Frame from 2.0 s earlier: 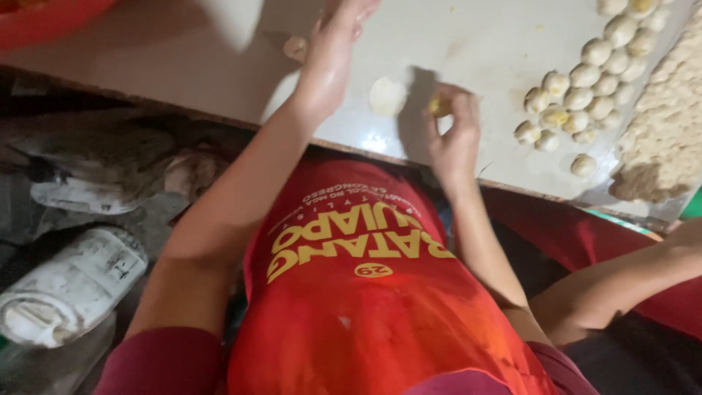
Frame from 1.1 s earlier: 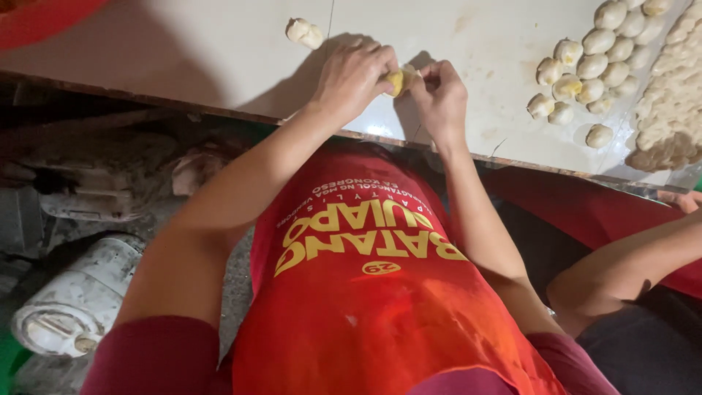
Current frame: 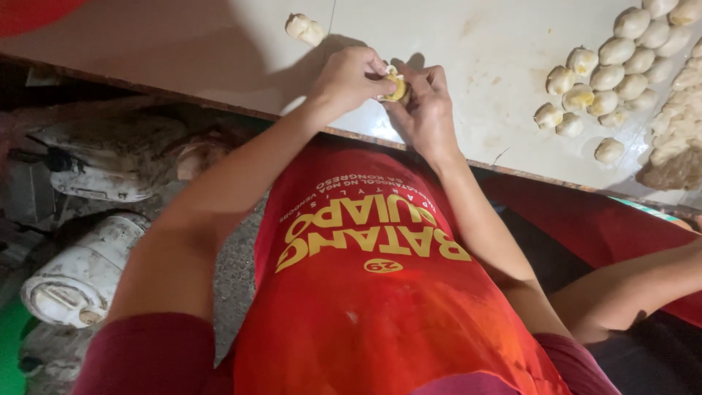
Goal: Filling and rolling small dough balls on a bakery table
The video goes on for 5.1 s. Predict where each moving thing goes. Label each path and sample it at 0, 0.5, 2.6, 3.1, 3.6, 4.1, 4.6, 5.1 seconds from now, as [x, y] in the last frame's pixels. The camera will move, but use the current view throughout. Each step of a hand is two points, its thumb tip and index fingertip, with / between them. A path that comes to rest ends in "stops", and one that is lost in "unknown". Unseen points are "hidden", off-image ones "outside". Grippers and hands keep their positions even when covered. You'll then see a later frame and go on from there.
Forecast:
white dough wrapper / filled ball: [393, 86] outside stops
small lump of white dough: [305, 30] [305, 30] [301, 28] [305, 35] [301, 33] [263, 28] [254, 25] [256, 30]
left hand: [397, 88]/[388, 75] [381, 94]/[392, 58] [292, 35]/outside [303, 47]/[292, 3] [290, 44]/[289, 13] [251, 15]/[254, 8] [252, 27]/outside [253, 46]/outside
right hand: [384, 101]/[402, 61] [410, 106]/[431, 65] outside outside [309, 2]/outside outside outside [279, 28]/outside

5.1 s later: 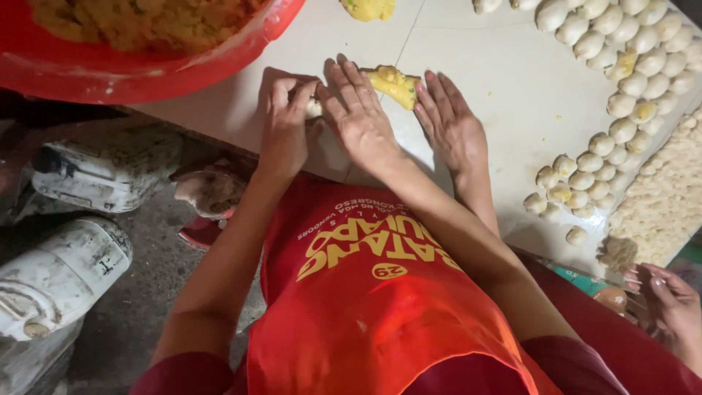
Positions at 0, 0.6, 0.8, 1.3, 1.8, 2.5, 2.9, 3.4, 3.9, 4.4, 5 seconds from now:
small lump of white dough: [314, 108] [315, 105] [318, 107] [330, 103] [330, 103] [319, 108] [403, 123] [397, 184] [384, 156] [389, 129] [379, 111]
short strip of yellow filling: [393, 84] [366, 104] [435, 99] [498, 89] [395, 79] [481, 37] [503, 68] [503, 68] [503, 68] [503, 68] [472, 65]
large lump of yellow filling: [369, 8] [369, 8] [369, 8] outside [419, 4] [442, 62] stops
white dough wrapper / filled ball: hidden hidden hidden hidden hidden hidden hidden hidden hidden [473, 165] [461, 155]
left hand: [316, 127]/[316, 82] [322, 125]/[317, 83] [336, 122]/[317, 65] [422, 1]/outside unknown
right hand: [342, 118]/[325, 84] [371, 115]/[366, 93] [440, 108]/[444, 87] [510, 75]/[530, 57] [438, 65]/[452, 49] [500, 63]/[553, 21] [395, 158]/[433, 111] [474, 118]/[466, 99] [405, 187]/[414, 157] [483, 162]/[481, 162] [492, 96]/[498, 68]

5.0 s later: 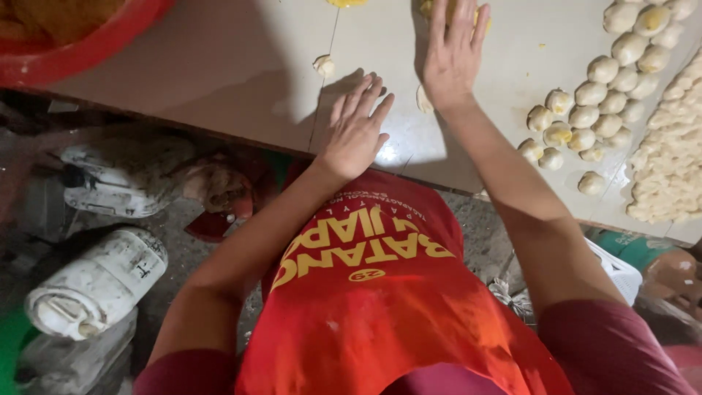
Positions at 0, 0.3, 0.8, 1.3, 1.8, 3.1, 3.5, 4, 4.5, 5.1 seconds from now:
short strip of yellow filling: [452, 10] [456, 9] [457, 15] [460, 6] [463, 1] [455, 12] stops
white dough wrapper / filled ball: [424, 99] [431, 96] [431, 96] [431, 96] [431, 96] [431, 96] [431, 96] [429, 101] [447, 119] [438, 98]
small yellow filling ball: hidden hidden hidden hidden hidden [498, 109] [449, 103] [431, 102] [451, 118] [452, 106]
left hand: [388, 135]/[395, 91] [426, 140]/[424, 66] [416, 146]/[413, 81] [347, 125]/[324, 80] [369, 107]/[356, 69] [453, 80]/[472, 43] [406, 126]/[421, 89] [429, 113]/[426, 88] [448, 128]/[447, 116] [438, 95]/[436, 93]
right hand: [448, 24]/outside [458, 49]/[486, 12] [477, 35]/outside [493, 34]/outside [472, 17]/outside [477, 109]/[482, 101] [441, 109]/[454, 82] [450, 85]/[451, 93] [443, 141]/[485, 92] [447, 100]/[447, 94]

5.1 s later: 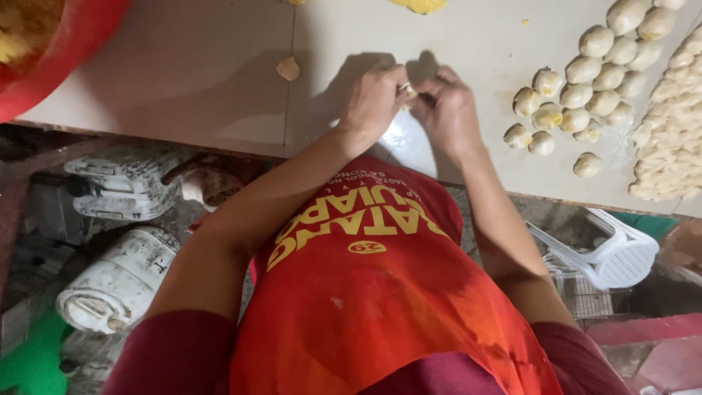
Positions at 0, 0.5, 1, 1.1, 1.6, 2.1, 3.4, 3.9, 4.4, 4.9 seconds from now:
small lump of white dough: [287, 68] [287, 68] [287, 68] [287, 68] [287, 68] [307, 69] hidden hidden hidden hidden
short strip of yellow filling: [420, 4] [420, 4] [420, 4] [420, 4] [420, 4] [420, 4] hidden outside stops
white dough wrapper / filled ball: [407, 94] [419, 93] [458, 40] [457, 39] [558, 138] [629, 141] hidden hidden hidden hidden
small yellow filling ball: hidden hidden hidden hidden hidden hidden hidden hidden outside [434, 111]
left hand: [407, 91]/[405, 89] [417, 96]/[417, 79] [435, 61]/[451, 35] [436, 60]/[454, 34] [317, 83]/[299, 29] [325, 82]/[329, 62] [392, 146]/[388, 76] [401, 143]/[407, 93] outside [493, 44]/[493, 62]
right hand: [412, 98]/[412, 93] [421, 102]/[433, 86] [452, 63]/[481, 19] [450, 59]/[483, 8] [560, 138]/[586, 125] [633, 134]/[676, 119] unknown

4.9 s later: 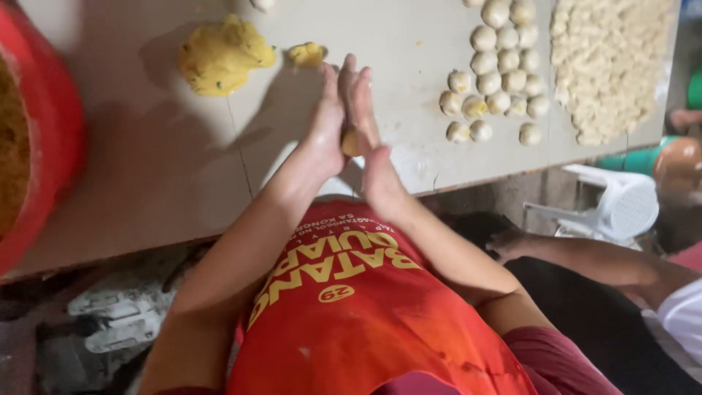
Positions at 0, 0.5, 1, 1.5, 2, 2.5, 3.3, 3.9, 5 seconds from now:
large lump of yellow filling: [223, 56] [223, 56] [223, 56] [223, 56] [223, 56] [223, 56] [223, 56] [223, 56] [182, 73]
white dough wrapper / filled ball: [343, 134] [343, 134] [343, 134] [335, 139] [335, 154] [342, 140] [354, 109] [478, 125] hidden
small yellow filling ball: [351, 143] [377, 155] [338, 142] [326, 143] [331, 152] [340, 142] hidden hidden hidden
left hand: [379, 77]/[392, 88] [343, 139]/[344, 105] [330, 164]/[332, 137] [333, 149]/[341, 118] [326, 153]/[324, 141] [336, 154]/[330, 141] [335, 112]/[324, 70] [279, 162]/[280, 147] [186, 263]/[185, 246]
right hand: [394, 133]/[361, 62] [364, 170]/[368, 141] [354, 137]/[354, 125] [316, 156]/[323, 161] [329, 169]/[338, 137] [354, 154]/[352, 126] [349, 128]/[375, 85] [463, 129]/[475, 113] [176, 124]/[163, 50]

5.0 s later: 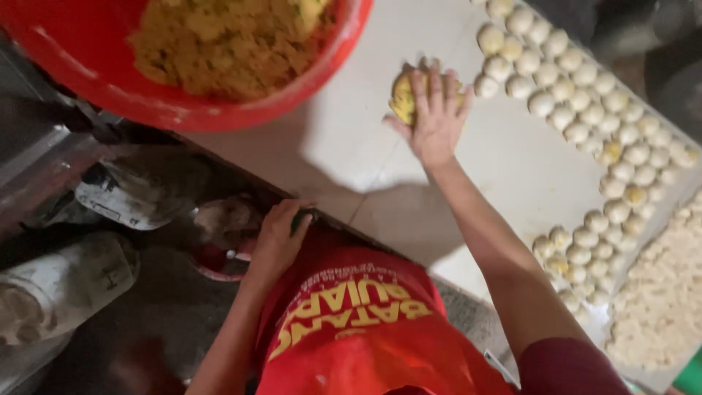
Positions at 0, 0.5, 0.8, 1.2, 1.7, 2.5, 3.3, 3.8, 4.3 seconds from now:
large lump of yellow filling: [422, 95] [414, 98] [420, 153] [405, 160] [446, 138] [438, 143] [415, 189] [427, 173] [429, 162]
left hand: [310, 219]/[317, 205] [330, 207]/[335, 188] [417, 145]/[420, 118] [415, 182]/[426, 162] [404, 74]/[410, 56] [432, 175]/[451, 145] [413, 200]/[426, 174] [426, 173]/[436, 144] [421, 164]/[425, 144]
right hand: [387, 122]/[427, 74] [391, 117]/[410, 84] [439, 106]/[456, 81] [413, 177]/[440, 156] [542, 175]/[559, 169] [428, 179]/[458, 154] [418, 199]/[448, 177] [430, 201]/[469, 183] [415, 178]/[448, 156]

